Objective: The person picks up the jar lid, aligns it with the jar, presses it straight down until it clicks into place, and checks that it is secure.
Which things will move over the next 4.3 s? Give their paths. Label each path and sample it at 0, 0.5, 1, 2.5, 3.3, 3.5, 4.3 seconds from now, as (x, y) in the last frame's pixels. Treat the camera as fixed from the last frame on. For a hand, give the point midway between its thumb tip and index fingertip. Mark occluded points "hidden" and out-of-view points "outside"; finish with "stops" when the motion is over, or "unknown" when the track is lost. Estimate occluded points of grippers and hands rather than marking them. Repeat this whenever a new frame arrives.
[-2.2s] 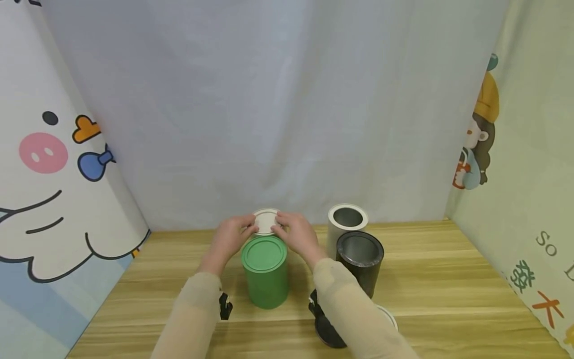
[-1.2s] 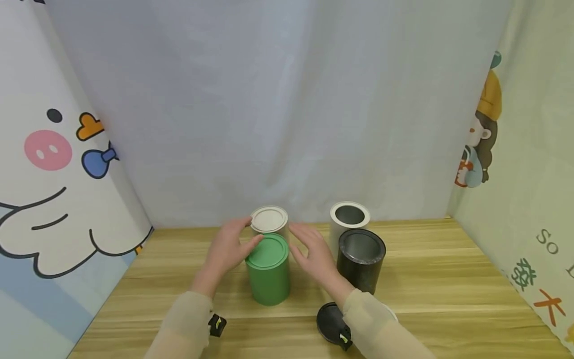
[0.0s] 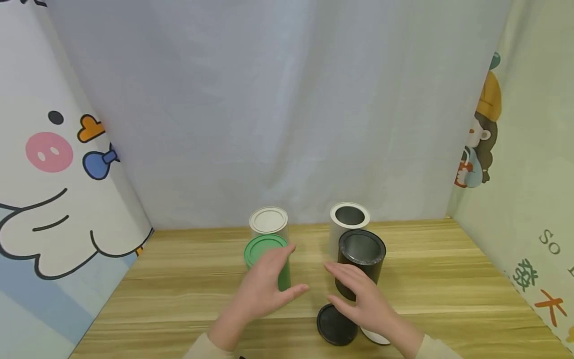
left hand: (298, 259) (320, 284) (331, 308) (326, 317) (325, 318) (325, 318) (324, 308)
right hand: (320, 275) (336, 292) (340, 308) (333, 318) (330, 318) (331, 319) (332, 308)

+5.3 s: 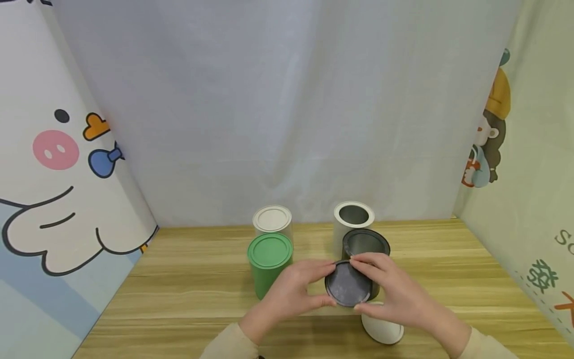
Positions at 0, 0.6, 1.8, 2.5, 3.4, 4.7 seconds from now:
black round lid: (349, 283) (356, 268) (366, 245) stops
left hand: (330, 279) (338, 265) (352, 241) (351, 241) (350, 241) (350, 255)
right hand: (343, 278) (356, 263) (371, 243) unknown

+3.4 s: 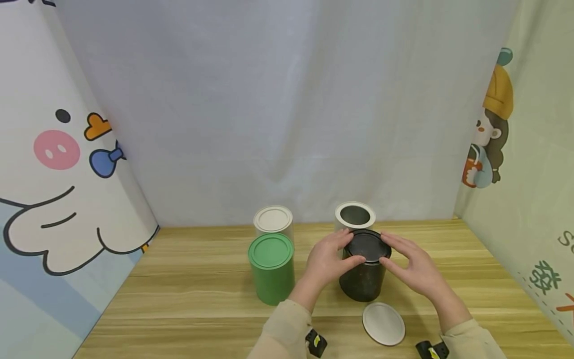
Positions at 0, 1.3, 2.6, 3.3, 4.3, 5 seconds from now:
left hand: (351, 241) (351, 255) (352, 248) (355, 242) stops

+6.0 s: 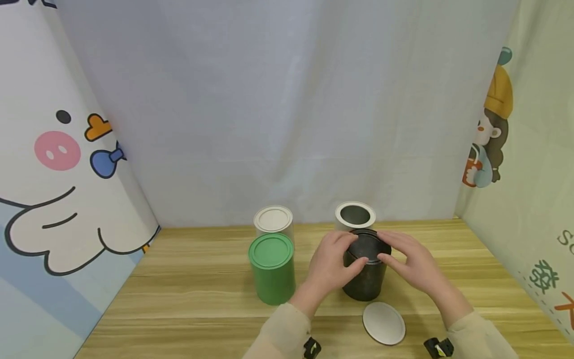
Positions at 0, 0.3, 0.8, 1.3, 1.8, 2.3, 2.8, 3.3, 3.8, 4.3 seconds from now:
left hand: (354, 244) (358, 253) (357, 272) (363, 294) (367, 309) (367, 315) (367, 317) (364, 321) stops
right hand: (368, 242) (374, 249) (384, 265) (379, 289) (379, 303) (378, 312) (378, 314) (374, 318) (369, 320) (366, 319)

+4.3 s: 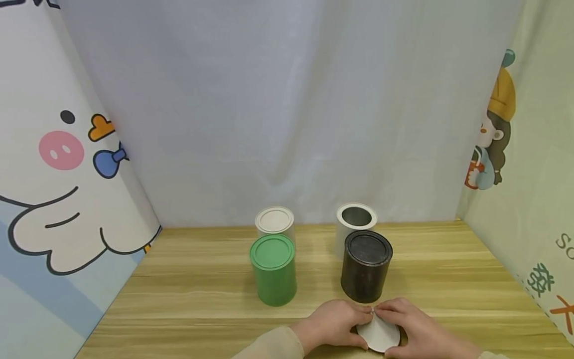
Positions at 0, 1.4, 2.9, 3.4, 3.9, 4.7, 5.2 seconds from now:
white round lid: (378, 331) (376, 287) (363, 220) (360, 216) stops
left hand: (364, 323) (356, 284) (346, 222) (346, 219) stops
right hand: (368, 321) (369, 285) (367, 220) (365, 215) stops

